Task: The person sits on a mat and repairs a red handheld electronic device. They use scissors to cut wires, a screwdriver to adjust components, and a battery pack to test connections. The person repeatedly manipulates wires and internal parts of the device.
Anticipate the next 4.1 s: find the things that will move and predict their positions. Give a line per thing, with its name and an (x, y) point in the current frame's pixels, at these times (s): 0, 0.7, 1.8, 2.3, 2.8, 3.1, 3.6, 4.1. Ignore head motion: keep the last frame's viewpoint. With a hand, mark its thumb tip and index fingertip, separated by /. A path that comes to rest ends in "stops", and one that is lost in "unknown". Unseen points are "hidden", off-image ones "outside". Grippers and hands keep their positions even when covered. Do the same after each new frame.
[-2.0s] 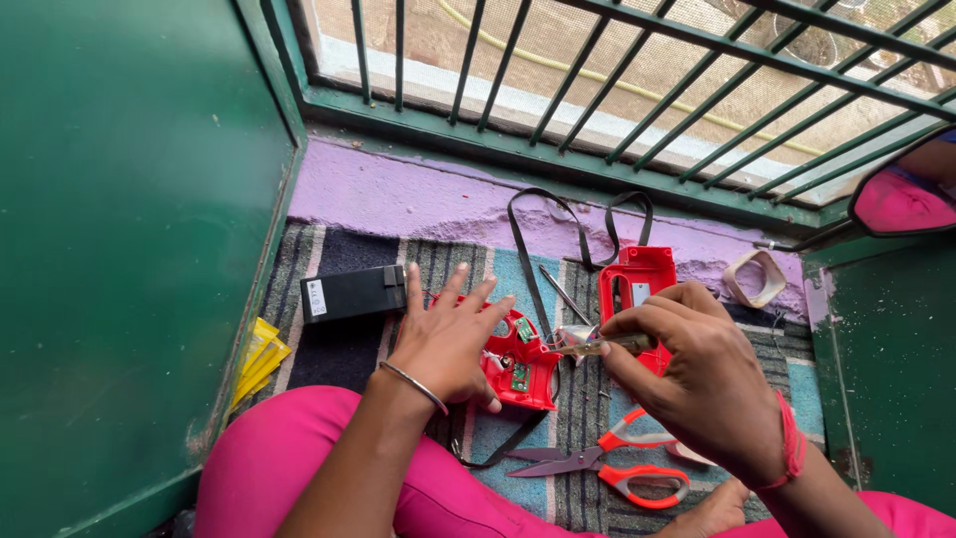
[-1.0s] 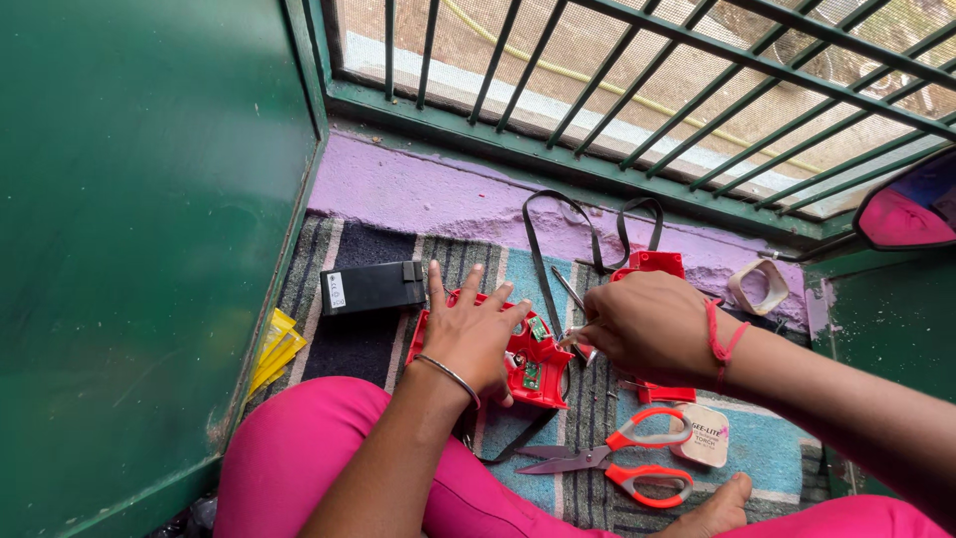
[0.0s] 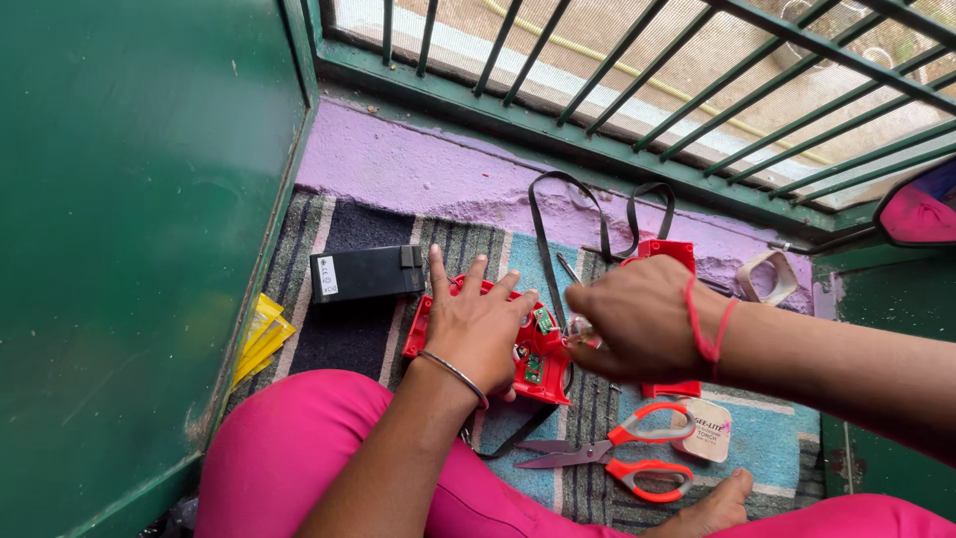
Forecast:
right hand: (582, 337)/(604, 319) (596, 348)/(577, 322) (608, 350)/(590, 328) (589, 334)/(608, 307) (589, 339)/(615, 334) (575, 332)/(620, 338) (607, 352)/(610, 333) (620, 353)/(630, 346)

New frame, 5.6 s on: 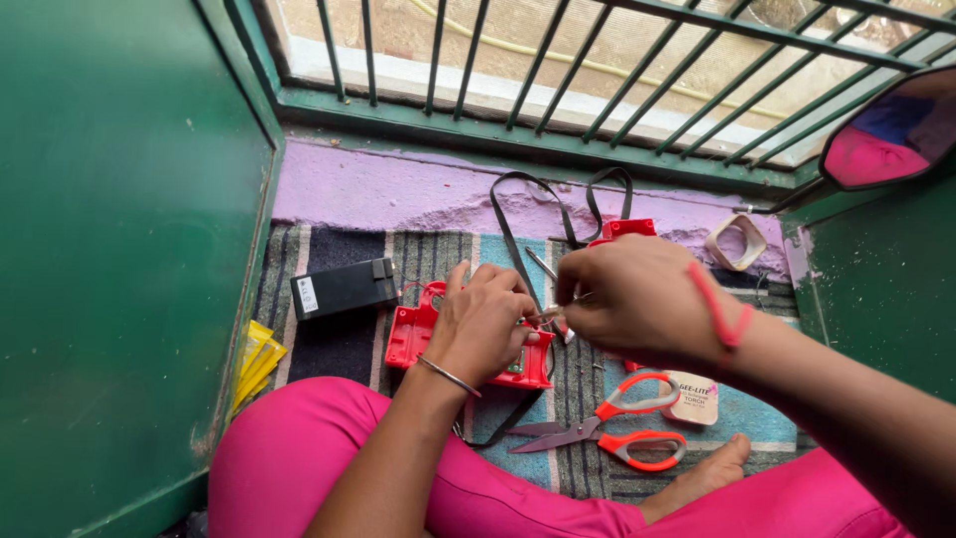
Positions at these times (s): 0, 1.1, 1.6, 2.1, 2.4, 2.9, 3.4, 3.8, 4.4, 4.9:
clear-handled tester screwdriver: (553, 312) (600, 342) (604, 327) (633, 317) (643, 310) (620, 315) (572, 306) (575, 297) (555, 295) (554, 299)
left hand: (519, 333)/(534, 326) (533, 334)/(535, 330) (538, 377)/(521, 269) (535, 364)/(519, 272) (537, 367)/(519, 277) (540, 375)/(516, 281) (537, 371)/(517, 276) (537, 373)/(515, 279) (537, 376)/(513, 285) (540, 384)/(516, 284)
right hand: (571, 315)/(574, 299) (601, 352)/(602, 334) (609, 338)/(600, 318) (654, 323)/(654, 305) (659, 309)/(673, 290) (615, 326)/(645, 277) (565, 322)/(586, 271) (569, 309)/(588, 257) (556, 303)/(560, 254) (560, 309)/(554, 271)

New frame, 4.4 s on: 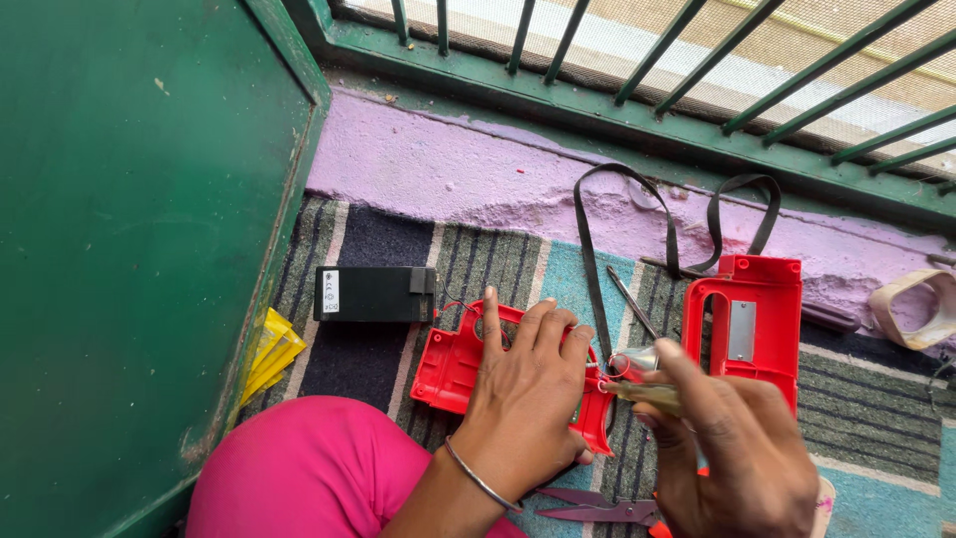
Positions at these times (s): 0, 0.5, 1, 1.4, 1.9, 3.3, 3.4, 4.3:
clear-handled tester screwdriver: (645, 393) (643, 397) (672, 398) (668, 392) (645, 402) (627, 384) (620, 385) (629, 386)
left hand: (590, 458)/(583, 331) (592, 469)/(588, 329) (596, 470)/(588, 337) (596, 469)/(586, 330) (537, 462)/(583, 318) (523, 441)/(578, 329) stops
right hand: (643, 397)/(670, 340) (648, 409)/(653, 361) (668, 405)/(671, 349) (647, 397)/(670, 353) (649, 404)/(698, 416) (637, 376)/(676, 374) (641, 392)/(688, 387) (687, 408)/(675, 382)

